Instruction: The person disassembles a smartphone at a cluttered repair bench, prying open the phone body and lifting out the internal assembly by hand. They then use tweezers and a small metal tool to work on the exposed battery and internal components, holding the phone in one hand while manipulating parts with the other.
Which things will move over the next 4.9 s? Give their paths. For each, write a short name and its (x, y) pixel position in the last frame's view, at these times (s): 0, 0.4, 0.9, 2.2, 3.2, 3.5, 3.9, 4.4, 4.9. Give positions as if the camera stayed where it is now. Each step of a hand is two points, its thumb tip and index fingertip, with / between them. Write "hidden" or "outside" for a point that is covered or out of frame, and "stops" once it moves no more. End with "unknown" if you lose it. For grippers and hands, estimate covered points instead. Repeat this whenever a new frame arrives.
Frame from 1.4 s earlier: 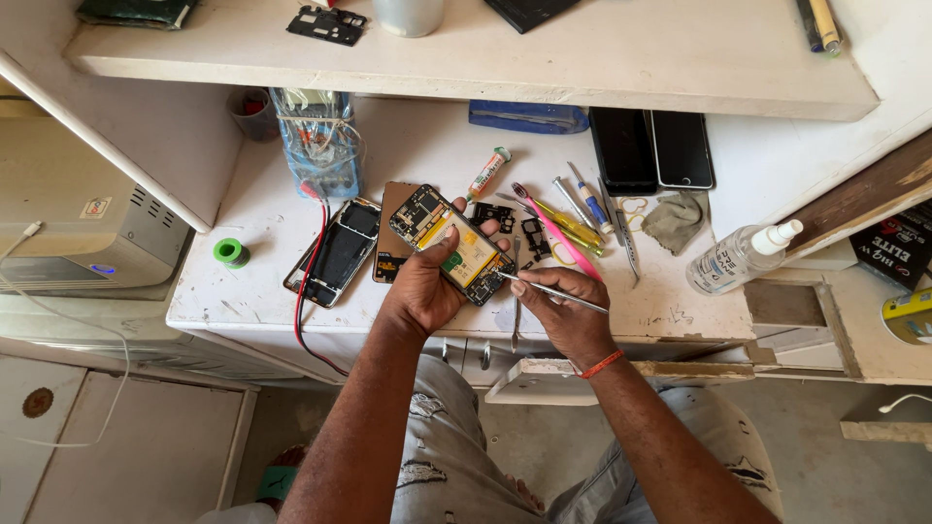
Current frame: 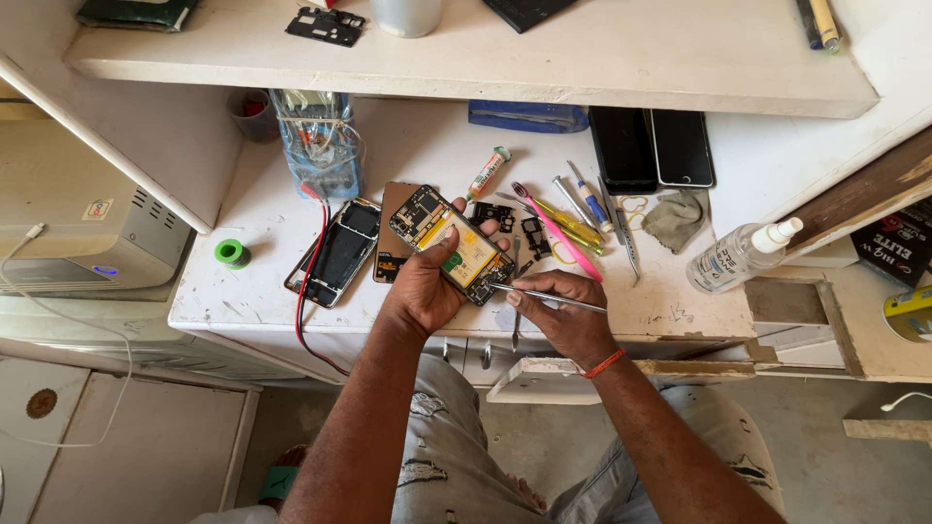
left hand: (449, 227)/(464, 202) (448, 227)/(464, 201) (448, 226)/(464, 202) (449, 229)/(461, 203) (457, 241)/(459, 206) (457, 253)/(462, 208) (437, 237)/(452, 205) (433, 225)/(455, 203) (432, 223)/(455, 201)

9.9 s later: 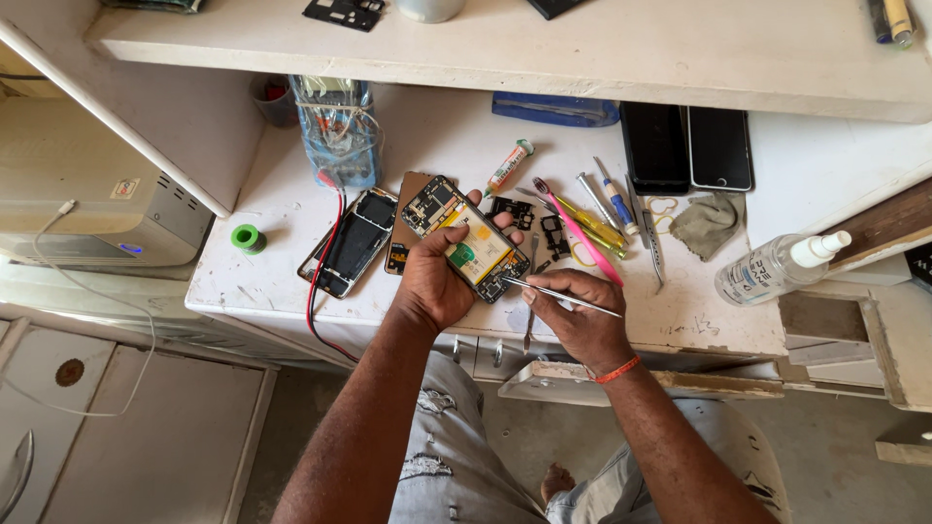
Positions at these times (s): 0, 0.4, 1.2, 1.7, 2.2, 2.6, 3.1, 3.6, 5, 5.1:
straight metal tweezers: (564, 297) (562, 297) (559, 295) (566, 294) (561, 298) (560, 297) (564, 293) (565, 294) (587, 283) (589, 281)
right hand: (528, 293)/(531, 283) (528, 295)/(529, 283) (526, 293)/(527, 281) (531, 292)/(532, 278) (526, 297)/(527, 283) (526, 296)/(528, 282) (532, 292)/(532, 278) (529, 291)/(532, 280) (564, 272)/(555, 263) (568, 269)/(558, 255)

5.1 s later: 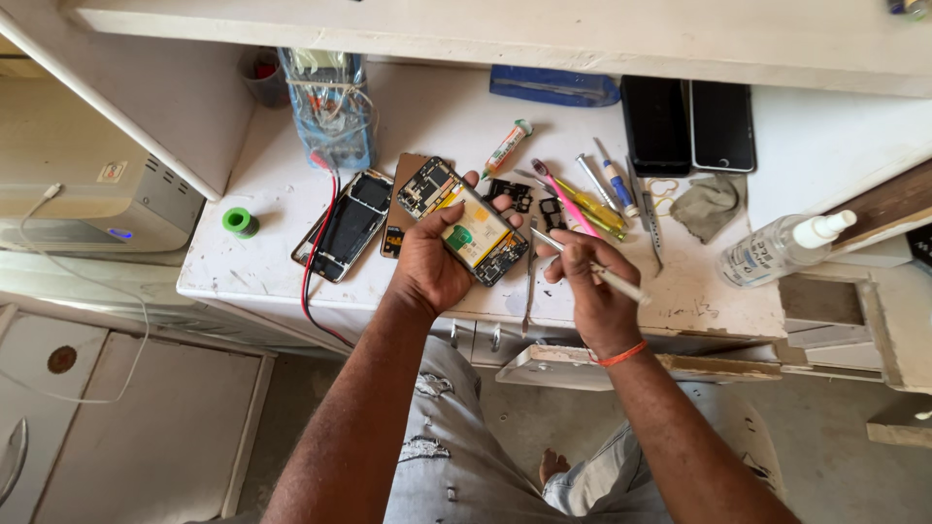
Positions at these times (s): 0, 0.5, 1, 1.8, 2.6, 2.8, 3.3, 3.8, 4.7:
opened smartphone with yellow-edged battery: (462, 221) (464, 223) (465, 228) (485, 234) (499, 208) (498, 208) (500, 207) (481, 204) (476, 199)
straight metal tweezers: (588, 265) (645, 215) (636, 221) stops
left hand: (458, 204)/(477, 175) (457, 201)/(478, 175) (460, 207)/(482, 184) (485, 218)/(500, 202) (484, 224)/(497, 193) (483, 226)/(496, 193) (486, 225)/(498, 195) (476, 212)/(484, 194) (482, 216)/(475, 195)
right hand: (567, 253)/(556, 238) (638, 216)/(649, 237) (634, 235)/(650, 208) (536, 258)/(528, 259) (544, 259)/(532, 254) (542, 258)/(529, 253) (545, 259)/(537, 255) (570, 247)/(568, 239) (537, 274)/(553, 281)

